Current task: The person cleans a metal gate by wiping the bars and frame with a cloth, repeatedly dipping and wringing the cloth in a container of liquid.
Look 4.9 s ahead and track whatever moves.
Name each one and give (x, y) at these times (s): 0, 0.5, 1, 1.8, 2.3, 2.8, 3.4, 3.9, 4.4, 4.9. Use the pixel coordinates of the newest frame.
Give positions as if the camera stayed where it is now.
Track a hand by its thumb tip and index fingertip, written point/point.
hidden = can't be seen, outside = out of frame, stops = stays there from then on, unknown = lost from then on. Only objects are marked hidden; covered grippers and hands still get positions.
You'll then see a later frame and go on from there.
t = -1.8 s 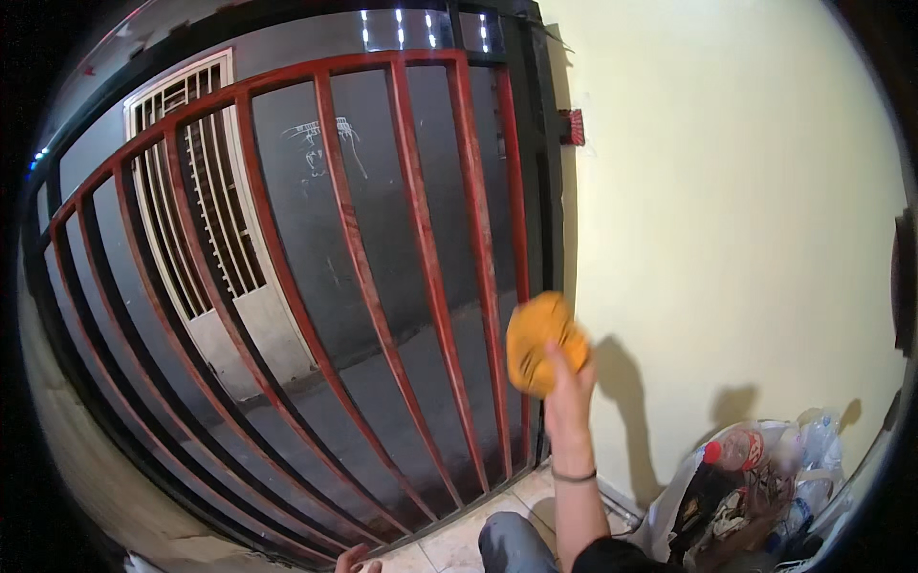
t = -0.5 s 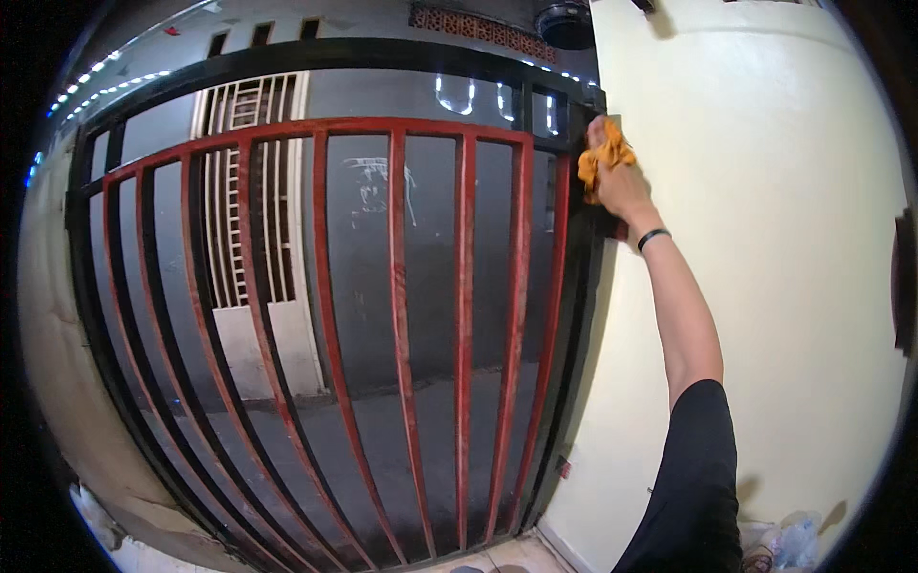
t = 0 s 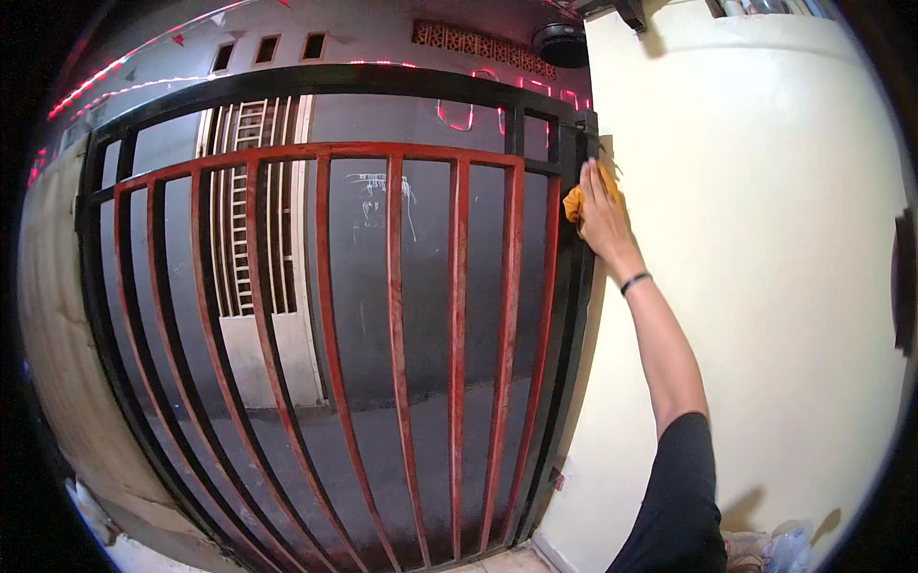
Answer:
orange cloth: (590, 193) (583, 230) (589, 198) (552, 180) (551, 211) (533, 333) (518, 467) (529, 512) (559, 306) (536, 397)
right hand: (596, 204)/(590, 159) (597, 229)/(600, 190) (606, 218)/(591, 187) (563, 172)/(572, 168) (554, 198)/(573, 180) (539, 325)/(575, 298) (527, 470)/(551, 452) (538, 511)/(550, 493) (553, 303)/(557, 268) (544, 377)/(547, 370)

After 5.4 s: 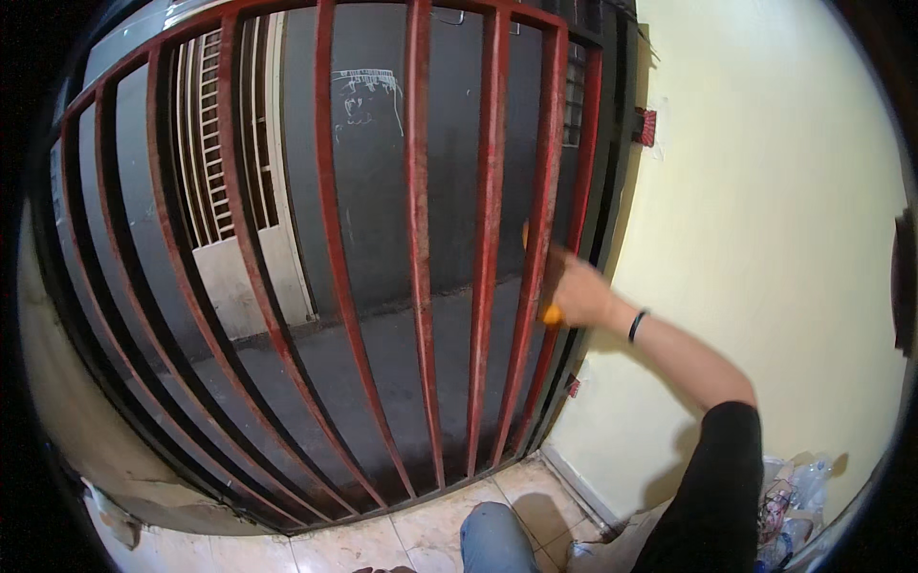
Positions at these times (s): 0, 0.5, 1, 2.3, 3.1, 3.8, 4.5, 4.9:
orange cloth: (549, 308) (577, 154) (554, 406) (509, 484) (462, 484) (451, 523) (581, 372) (570, 62)
left hand: outside outside outside/(301, 564) (493, 502)/(491, 458) (416, 533)/(384, 490) (480, 501)/(461, 475) (367, 524)/(359, 516) outside/(346, 564)
right hand: (551, 274)/(552, 263) (595, 155)/(591, 134) (571, 403)/(568, 390) (565, 441)/(565, 429) (502, 460)/(484, 445) (504, 519)/(535, 463) (608, 395)/(581, 355) (545, 63)/(573, 52)

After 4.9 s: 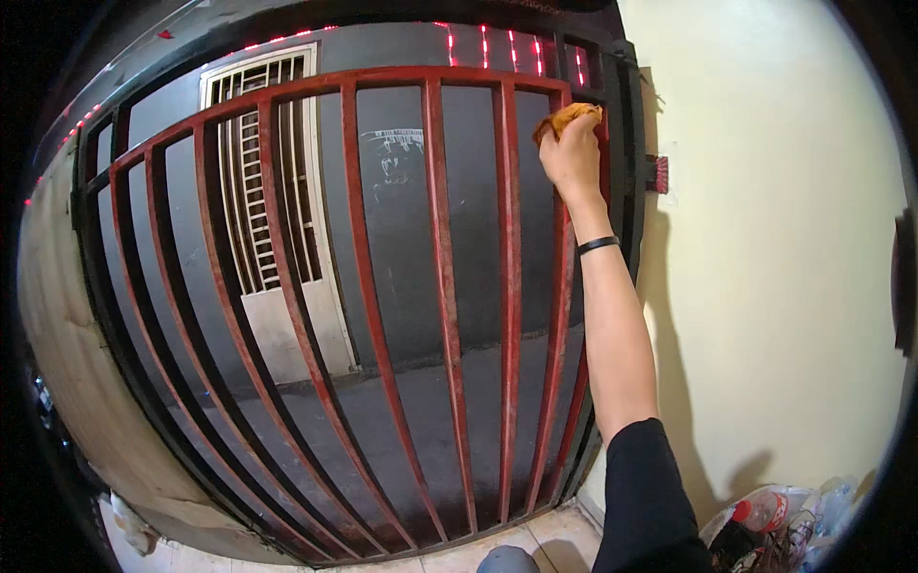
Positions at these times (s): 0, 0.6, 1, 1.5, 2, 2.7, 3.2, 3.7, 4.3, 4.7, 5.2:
orange cloth: (569, 120) (558, 237) (554, 260) (565, 207) (568, 233) (563, 139) (562, 265) (536, 454) (532, 454) (532, 425) (540, 509)
left hand: outside outside outside outside outside outside outside outside outside (369, 564)/(366, 559) (396, 555)/(396, 551)
right hand: (546, 125)/(571, 110) (545, 218)/(561, 213) (557, 237)/(566, 222) (560, 139)/(576, 138) (567, 170)/(580, 165) (550, 131)/(559, 110) (564, 220)/(579, 206) (544, 439)/(553, 431) (533, 435)/(544, 434) (538, 421)/(559, 407) (571, 480)/(557, 480)

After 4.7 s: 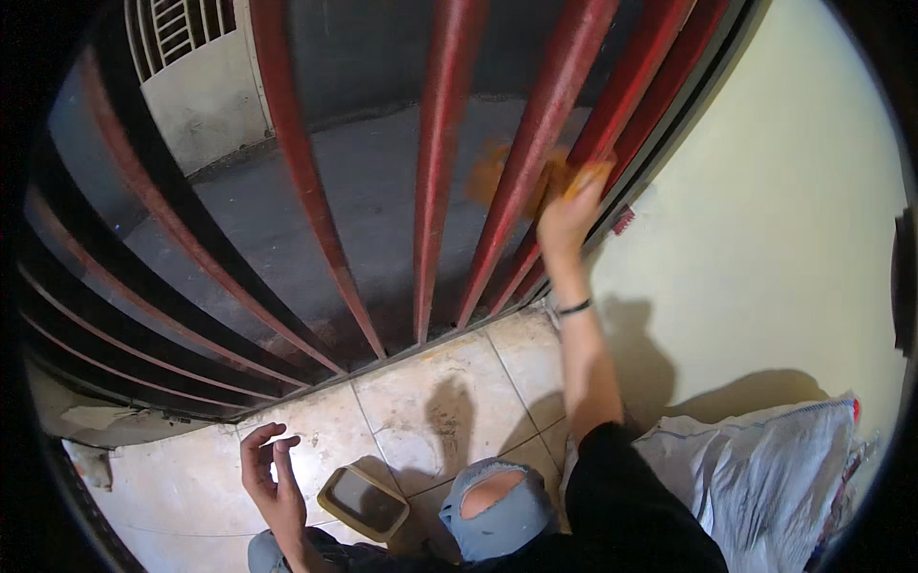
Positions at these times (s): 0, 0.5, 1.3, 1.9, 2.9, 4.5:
orange cloth: (545, 179) (535, 324) hidden hidden hidden (642, 161)
left hand: (280, 442)/(276, 431) (319, 418)/(318, 407) (302, 401)/(294, 390) (293, 386)/(287, 378) (261, 403)/(252, 389) (232, 433)/(206, 419)
right hand: (559, 173)/(593, 160) (590, 284)/(567, 281) unknown

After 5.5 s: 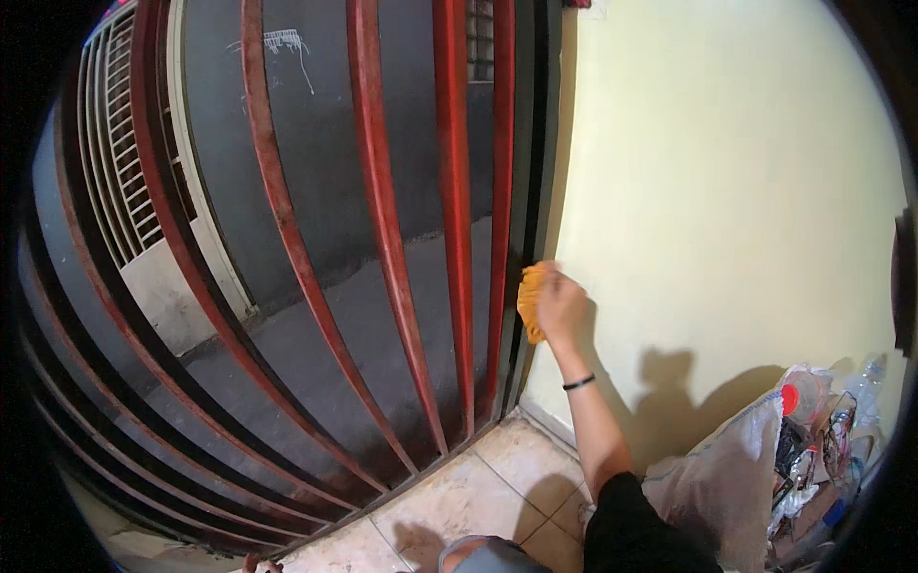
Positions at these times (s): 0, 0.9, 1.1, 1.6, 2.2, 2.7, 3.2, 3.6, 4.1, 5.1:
orange cloth: (534, 299) (555, 208) (526, 304) (533, 316) (554, 359) (504, 457) outside outside outside hidden
left hand: (273, 563)/(256, 557) (269, 563)/(250, 555) (275, 560)/(256, 553) (274, 556)/(256, 551) outside outside outside outside outside outside
right hand: (543, 262)/(544, 273) (532, 202)/(543, 194) (526, 281)/(538, 270) (532, 268)/(532, 273) (559, 330)/(563, 334) (494, 433)/(493, 429) outside outside outside outside

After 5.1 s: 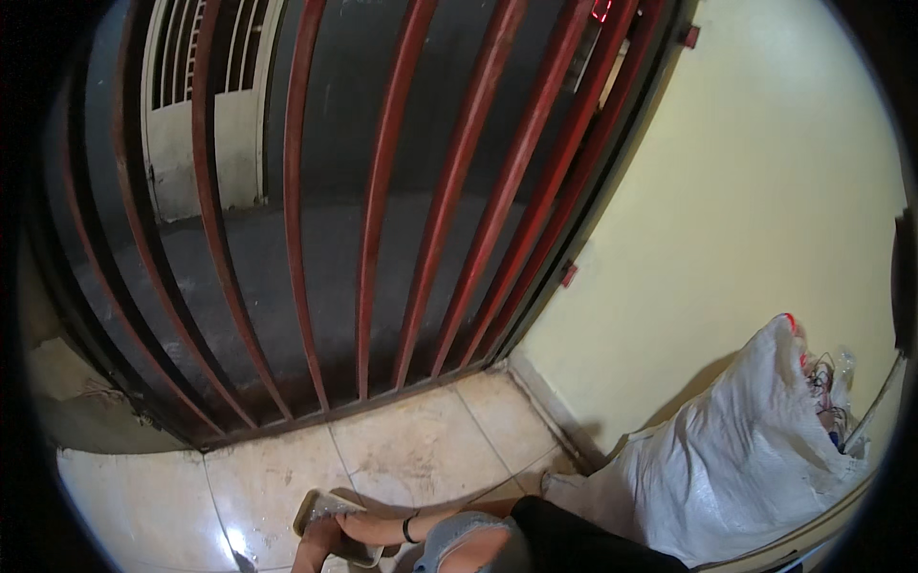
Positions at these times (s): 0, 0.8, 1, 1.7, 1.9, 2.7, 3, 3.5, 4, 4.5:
orange cloth: hidden hidden hidden (344, 517) (345, 519) (349, 526) (349, 530) (338, 524) (328, 530) (334, 536)
left hand: (341, 534)/(339, 523) (340, 529)/(332, 497) (343, 523)/(336, 494) (337, 521)/(329, 511) (349, 529)/(343, 522) (324, 536)/(313, 527) (322, 529)/(364, 537) (324, 511)/(352, 515) (332, 527)/(348, 530) (342, 524)/(354, 532)
right hand: (342, 523)/(339, 524) (358, 541)/(358, 534) (369, 547)/(367, 539) (348, 521)/(339, 511) (359, 532)/(350, 525) (355, 526)/(343, 521) (356, 533)/(348, 530) (336, 502)/(331, 496) (332, 490)/(333, 532) (334, 505)/(332, 519)

